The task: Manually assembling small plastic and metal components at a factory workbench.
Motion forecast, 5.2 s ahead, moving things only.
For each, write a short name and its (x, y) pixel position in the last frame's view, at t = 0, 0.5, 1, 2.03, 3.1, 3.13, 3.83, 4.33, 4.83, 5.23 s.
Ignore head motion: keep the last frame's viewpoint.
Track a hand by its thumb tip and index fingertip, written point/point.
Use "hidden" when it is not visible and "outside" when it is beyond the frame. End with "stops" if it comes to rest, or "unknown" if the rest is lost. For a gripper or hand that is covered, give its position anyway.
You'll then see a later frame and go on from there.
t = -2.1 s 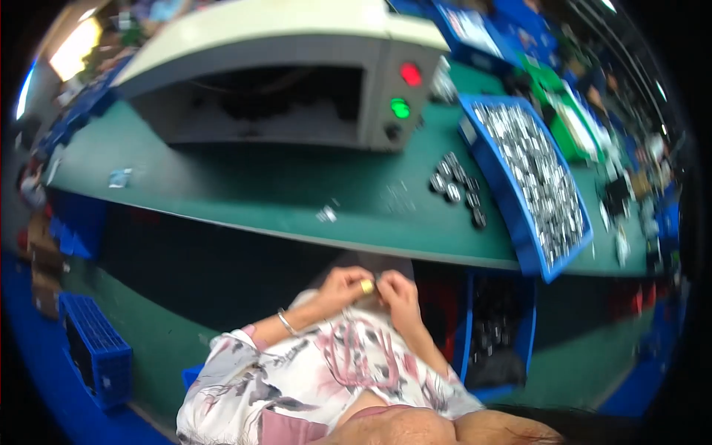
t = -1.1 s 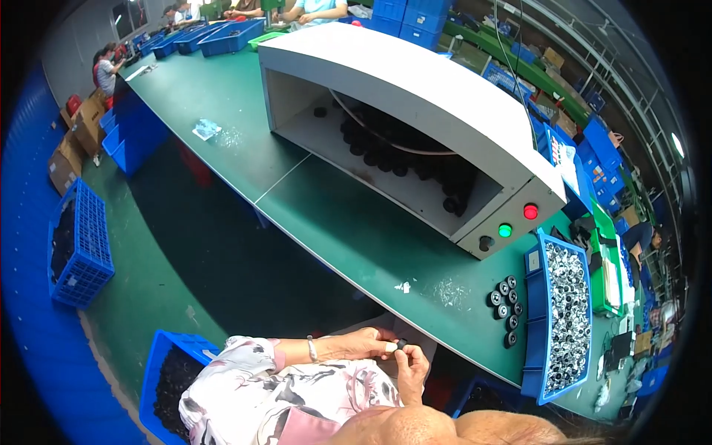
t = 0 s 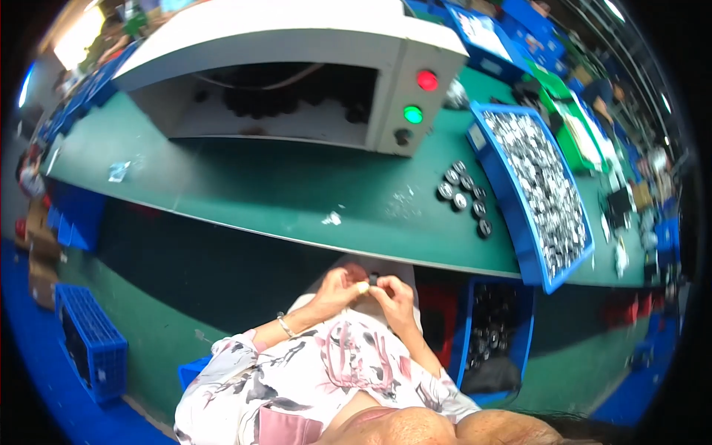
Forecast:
left hand: (366, 284)/(367, 276) (364, 281)/(368, 272) (360, 281)/(369, 280) (373, 288)/(372, 286) (367, 272)/(374, 271) (365, 266)/(374, 274) (373, 285)/(375, 261) (370, 279)/(377, 279) (362, 286)/(369, 285) (359, 285)/(362, 289)
right hand: (371, 289)/(376, 287) (382, 284)/(389, 272) (368, 295)/(378, 272) (378, 290)/(382, 271) (378, 282)/(380, 266) (378, 283)/(380, 267) (381, 280)/(382, 266) (375, 279)/(381, 263) (364, 285)/(368, 269) (362, 290)/(363, 274)

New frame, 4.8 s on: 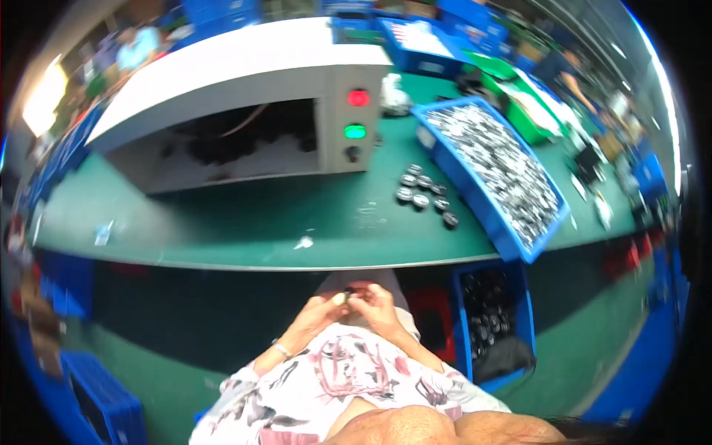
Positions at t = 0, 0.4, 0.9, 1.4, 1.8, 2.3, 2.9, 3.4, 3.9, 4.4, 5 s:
small black plastic wheel: (348, 294) (350, 297) (351, 295) (359, 291) (353, 291) (358, 283) (358, 292) (351, 293) (344, 289) (341, 292) (373, 288)
left hand: (348, 302)/(355, 300) (346, 301)/(350, 305) (348, 301)/(349, 300) (360, 298)/(357, 301) (357, 295)/(359, 283) (355, 290)/(359, 287) (356, 298)/(357, 297) (349, 297)/(354, 296) (341, 293)/(342, 290) (340, 297)/(342, 295) (367, 289)/(373, 285)
right hand: (351, 300)/(352, 285) (350, 306)/(348, 290) (354, 304)/(353, 286) (367, 300)/(361, 283) (360, 299)/(354, 283) (363, 288)/(366, 275) (360, 295)/(358, 278) (355, 296)/(351, 284) (511, 155)/(509, 149) (492, 158)/(494, 146) (377, 299)/(385, 285)

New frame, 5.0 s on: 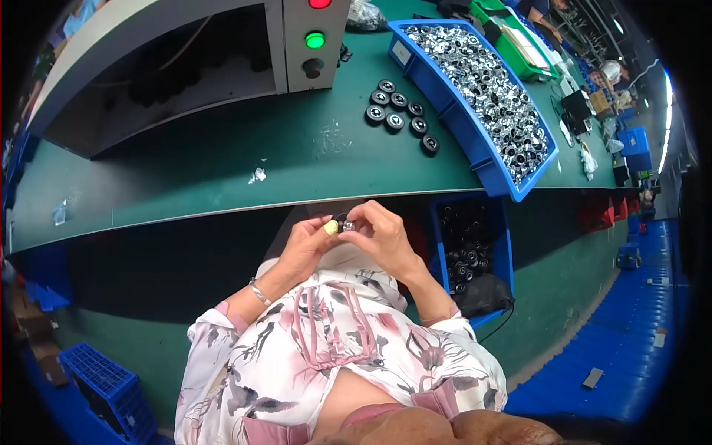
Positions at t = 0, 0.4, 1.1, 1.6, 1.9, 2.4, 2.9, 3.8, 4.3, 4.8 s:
small chrome hub cap: (348, 226) (344, 229) (336, 234) (336, 237) (334, 235) (334, 234) (335, 234) hidden hidden hidden
left hand: (332, 225)/(339, 218) (340, 237)/(338, 224) (336, 236)/(335, 232) (334, 238)/(336, 230) (329, 236)/(332, 228) (329, 236)/(333, 227) (334, 238)/(335, 227) (339, 239)/(337, 237) (334, 237)/(335, 239) (331, 231)/(332, 230)
right hand: (343, 236)/(351, 220) (344, 244)/(349, 233) (345, 238)/(349, 221) (339, 240)/(340, 226) (336, 239)/(338, 224) (339, 233)/(342, 227) (341, 234)/(340, 222) (343, 236)/(341, 224) (342, 233)/(339, 229) (334, 236)/(338, 229)

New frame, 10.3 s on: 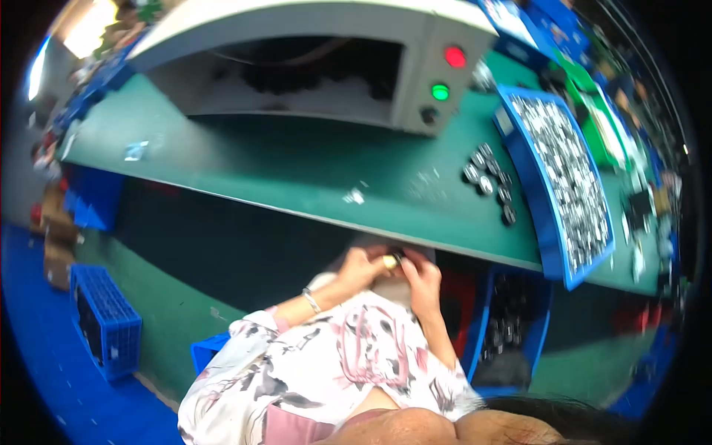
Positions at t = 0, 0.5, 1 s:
left hand: (394, 260)/(398, 256) (394, 265)/(395, 263) (390, 270)/(391, 269)
right hand: (406, 263)/(403, 253) (407, 268)/(404, 255) (400, 277)/(397, 261)

